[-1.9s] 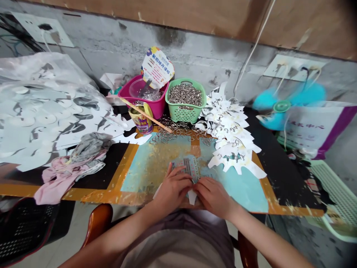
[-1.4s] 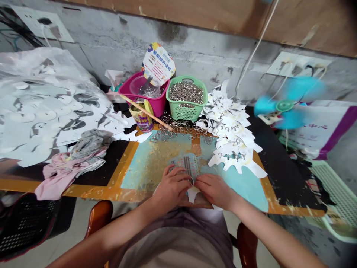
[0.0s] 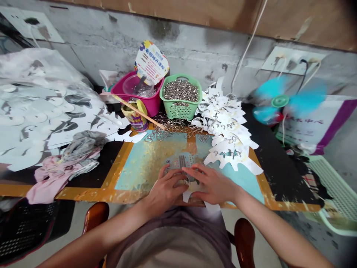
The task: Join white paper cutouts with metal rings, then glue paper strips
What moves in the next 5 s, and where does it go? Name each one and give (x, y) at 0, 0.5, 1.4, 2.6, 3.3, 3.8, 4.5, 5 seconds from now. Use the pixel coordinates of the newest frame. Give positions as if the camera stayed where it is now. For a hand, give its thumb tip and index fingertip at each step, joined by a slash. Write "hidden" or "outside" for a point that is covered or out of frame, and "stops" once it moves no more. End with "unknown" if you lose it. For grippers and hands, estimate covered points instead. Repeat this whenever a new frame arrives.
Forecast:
white paper cutout: (199, 191) (198, 191) (192, 191) (189, 192) stops
left hand: (184, 188)/(187, 190) (181, 186)/(187, 188) (188, 196)/(190, 189) (180, 185)/(192, 178) (179, 183)/(185, 184) (183, 184)/(190, 186) (180, 184)/(186, 185) (184, 189)/(187, 189)
right hand: (193, 190)/(184, 176) (194, 187)/(192, 186) (198, 192)/(191, 180) (196, 201)/(185, 191) (194, 200)/(187, 189) (195, 196)/(190, 187) (193, 191)/(186, 181) (195, 191)/(192, 186)

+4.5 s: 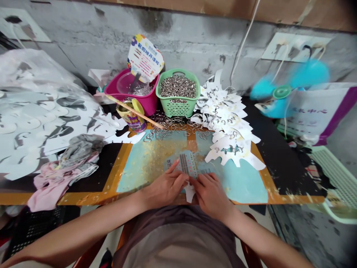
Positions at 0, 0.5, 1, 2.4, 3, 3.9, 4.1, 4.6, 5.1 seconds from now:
white paper cutout: (191, 191) (192, 192) (191, 196) (200, 216) (194, 193) (196, 196) (195, 199) (178, 182) (173, 180)
small metal ring: hidden (192, 178) hidden (199, 198) (200, 181) (197, 188) (193, 188) (184, 180) (178, 176)
left hand: (183, 183)/(188, 184) (187, 188)/(189, 187) (186, 195)/(187, 193) (201, 216)/(187, 223) (176, 179)/(182, 181) (199, 196)/(188, 210) (192, 195)/(186, 207) (170, 172)/(170, 180) (166, 166)/(164, 164)
right hand: (196, 190)/(188, 179) (198, 189)/(195, 185) (197, 193)/(194, 192) (203, 206)/(213, 216) (201, 192)/(203, 197) (197, 184)/(204, 199) (196, 183)/(194, 195) (193, 156)/(193, 154) (188, 136)/(187, 139)

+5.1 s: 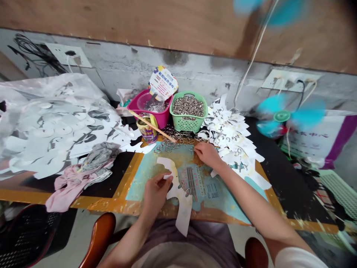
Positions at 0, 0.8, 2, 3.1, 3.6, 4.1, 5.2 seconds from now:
white paper cutout: (180, 191) (181, 191) (187, 194) (204, 206) (207, 211) (219, 210) (215, 211)
small metal ring: hidden (194, 162) (188, 182) hidden hidden hidden (211, 199)
left hand: (175, 176)/(173, 175) (176, 177)/(171, 178) (182, 182)/(177, 183) (198, 201)/(205, 188) (201, 202)/(209, 204) (203, 203)/(207, 209) (208, 208)/(207, 210)
right hand: (195, 150)/(194, 152) (194, 163)/(194, 162) (191, 183)/(189, 183) (206, 200)/(205, 203) (212, 211)/(208, 211) (223, 208)/(214, 198) (221, 215)/(216, 212)

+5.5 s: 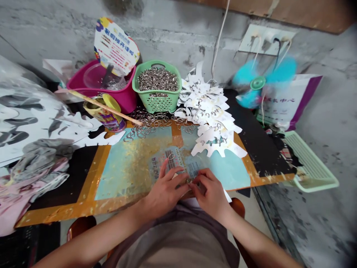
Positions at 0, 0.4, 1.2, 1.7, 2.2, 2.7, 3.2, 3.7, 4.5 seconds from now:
white paper cutout: (195, 192) (192, 190) (195, 191) (195, 190) (194, 190) (194, 190) (194, 188) (190, 185) (187, 187)
left hand: (188, 188)/(188, 190) (186, 185)/(188, 188) (188, 189)/(191, 187) (188, 184)/(191, 177) (189, 181)/(195, 175) (187, 182)/(192, 182) (189, 184)/(192, 183) (184, 179)/(188, 175) (182, 183)/(192, 177)
right hand: (194, 184)/(193, 186) (198, 189)/(195, 191) (198, 187)/(196, 182) (197, 186)/(194, 186) (199, 187)/(196, 187) (196, 183)/(195, 185) (200, 190)/(197, 177) (197, 190)/(193, 177) (195, 195)/(187, 186)

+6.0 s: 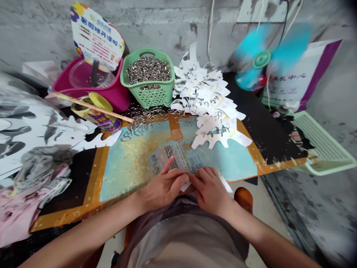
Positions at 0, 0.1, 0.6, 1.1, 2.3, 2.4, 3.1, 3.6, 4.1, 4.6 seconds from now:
small metal ring: hidden hidden hidden hidden (189, 174) (189, 175) (191, 179) (187, 181) stops
left hand: (183, 182)/(188, 181) (183, 182)/(188, 180) (189, 184)/(188, 177) (180, 183)/(189, 176) (181, 188)/(188, 181) (181, 190)/(187, 180) (186, 180)/(186, 186) (180, 183)/(178, 190) (183, 182)/(177, 193) (184, 183)/(177, 195)
right hand: (194, 187)/(186, 177) (195, 187)/(187, 174) (195, 187)/(188, 172) (199, 188)/(191, 180) (201, 175)/(198, 170) (195, 178)/(194, 175) (190, 185)/(194, 183) (206, 188)/(192, 185) (200, 175)/(187, 160) (191, 187)/(187, 161)

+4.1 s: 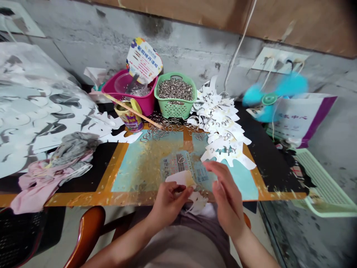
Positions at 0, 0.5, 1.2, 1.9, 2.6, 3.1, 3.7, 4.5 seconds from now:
white paper cutout: (194, 194) (193, 194) (192, 197) (180, 189) stops
small metal ring: (197, 188) (197, 189) (189, 185) (182, 182) (182, 181) (180, 180) hidden hidden
small metal ring: (181, 159) (181, 159) (181, 159) (180, 171) (179, 171) (176, 171) (175, 171) (179, 173)
left hand: (194, 187)/(185, 197) (194, 189)/(184, 200) (192, 193)/(188, 195) (178, 177)/(172, 177) (175, 174)/(175, 175) (173, 172)/(169, 172) (171, 173)/(167, 173) (170, 177)/(171, 171)
right hand: (214, 182)/(204, 167) (201, 194)/(204, 168) (196, 159)/(192, 147) (186, 170)/(184, 171) (182, 172)/(182, 170) (180, 172)/(180, 171) (179, 172)/(177, 172) (182, 173)/(180, 173)

